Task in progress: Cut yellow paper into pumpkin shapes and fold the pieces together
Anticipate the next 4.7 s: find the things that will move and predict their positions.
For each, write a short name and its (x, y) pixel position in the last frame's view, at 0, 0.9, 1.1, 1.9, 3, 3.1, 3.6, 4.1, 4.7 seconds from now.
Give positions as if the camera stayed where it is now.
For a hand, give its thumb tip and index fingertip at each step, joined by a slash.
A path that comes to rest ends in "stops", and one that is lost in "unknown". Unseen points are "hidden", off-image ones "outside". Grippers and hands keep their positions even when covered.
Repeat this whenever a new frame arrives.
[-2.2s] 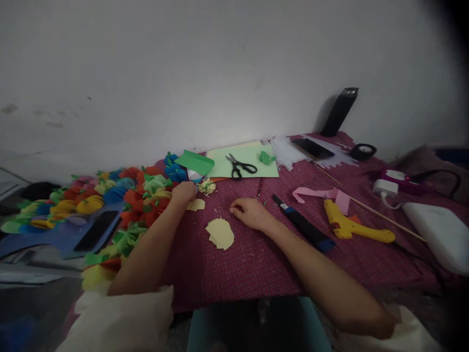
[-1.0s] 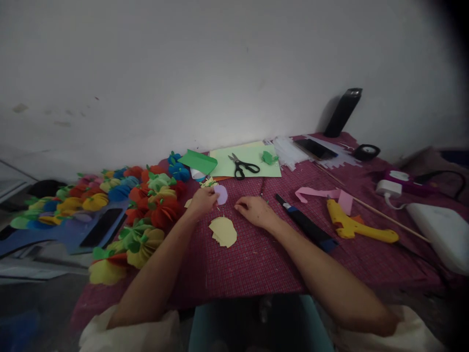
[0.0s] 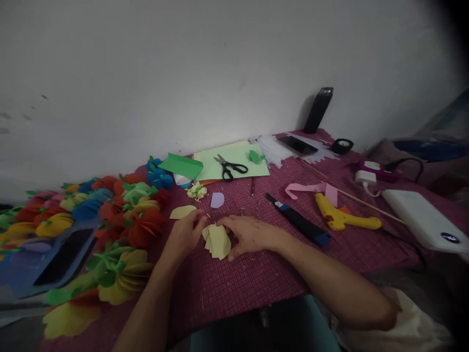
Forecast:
stack of yellow paper cutouts: (217, 241) (217, 238) (217, 239) (217, 236) (221, 221) (221, 221) (221, 222) (221, 222) (223, 219)
left hand: (205, 219)/(206, 213) (214, 233)/(215, 217) (213, 232)/(212, 215) (211, 234)/(214, 213) (214, 229)/(218, 228) (215, 231)/(218, 229) (212, 225)/(214, 227) (213, 224)/(216, 227) (209, 218)/(201, 198)
right hand: (230, 260)/(217, 229) (225, 244)/(221, 231) (225, 244)/(221, 231) (219, 229)/(217, 214) (228, 224)/(218, 204) (228, 224)/(218, 203) (229, 222)/(217, 213) (228, 223)/(216, 214) (228, 219)/(220, 215)

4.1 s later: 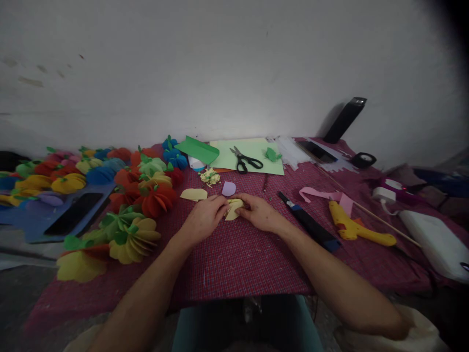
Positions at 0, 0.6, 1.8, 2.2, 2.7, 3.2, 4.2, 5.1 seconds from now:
stack of yellow paper cutouts: (234, 208) (235, 206) (240, 193) (218, 207) (223, 213) (227, 210) stops
left hand: (228, 207)/(229, 211) (225, 201)/(220, 180) (223, 193)/(244, 201) (212, 190)/(227, 194) (225, 198)/(232, 195) (226, 200)/(235, 199) (231, 204)/(238, 196) (233, 206)/(234, 196)
right hand: (240, 210)/(229, 200) (240, 207)/(233, 202) (244, 197)/(242, 194) (224, 220)/(224, 208) (229, 216)/(230, 207) (238, 209)/(233, 200) (236, 214)/(232, 212) (237, 207)/(238, 215)

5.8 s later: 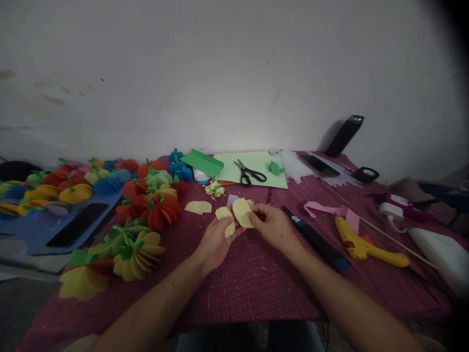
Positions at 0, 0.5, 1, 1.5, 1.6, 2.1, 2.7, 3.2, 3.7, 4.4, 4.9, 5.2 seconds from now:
left hand: (235, 217)/(236, 204) (243, 222)/(239, 215) (242, 219)/(243, 214) (241, 221)/(239, 214) (241, 220)/(241, 214) (235, 216)/(242, 209) stops
right hand: (251, 214)/(248, 217) (244, 222)/(240, 220) (249, 216)/(248, 217) (249, 219)/(246, 213) (249, 221)/(242, 223) (237, 232)/(241, 225) (241, 230)/(240, 224) (241, 226)/(238, 223) (243, 223)/(239, 224) (248, 220)/(245, 225) (250, 221)/(241, 206) (247, 221)/(244, 223)

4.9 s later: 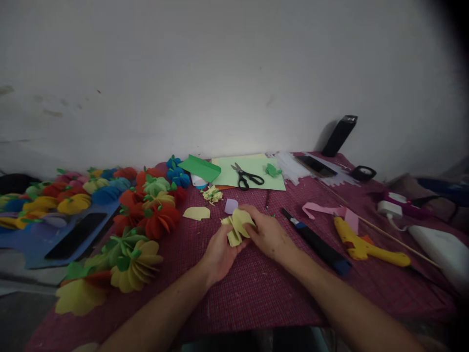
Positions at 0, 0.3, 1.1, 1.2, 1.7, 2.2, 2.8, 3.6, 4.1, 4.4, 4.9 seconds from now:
right hand: (248, 224)/(238, 210) (244, 225)/(241, 227) (246, 225)/(248, 234) (247, 224)/(247, 231) (249, 223)/(243, 202) (241, 227)/(241, 232) (241, 226)/(241, 230) (245, 221)/(247, 228) (246, 223)/(243, 227) (243, 225)/(241, 227) (248, 219)/(249, 226)

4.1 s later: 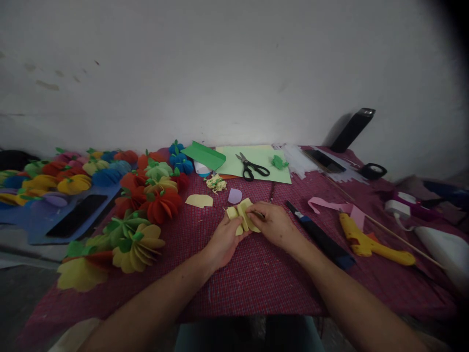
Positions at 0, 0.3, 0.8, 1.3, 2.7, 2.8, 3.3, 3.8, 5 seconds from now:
left hand: (243, 218)/(245, 209) (245, 216)/(247, 208) (234, 209)/(248, 204) (237, 212)/(248, 206) (243, 219)/(245, 206) (244, 218)/(246, 206) (246, 217)/(247, 204) (237, 212)/(246, 204) (242, 217)/(244, 208)
right hand: (251, 214)/(248, 218) (248, 216)/(246, 218) (253, 210)/(253, 218) (253, 215)/(244, 214) (253, 213)/(249, 202) (252, 213)/(247, 210) (251, 215)/(248, 218) (254, 210)/(251, 213) (244, 224)/(245, 217)

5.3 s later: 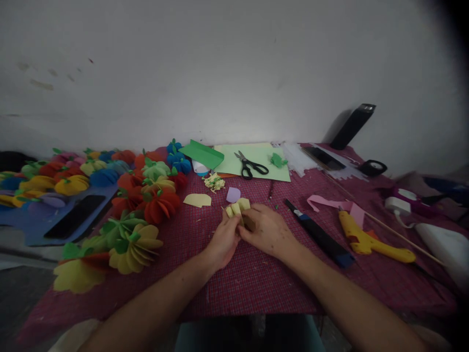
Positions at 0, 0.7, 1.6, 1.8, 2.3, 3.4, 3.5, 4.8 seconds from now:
right hand: (241, 226)/(243, 220) (248, 214)/(250, 219) (247, 217)/(246, 219) (239, 223)/(243, 220) (241, 221)/(242, 216) (249, 215)/(243, 217) (246, 217)/(242, 218) (243, 213)/(239, 210)

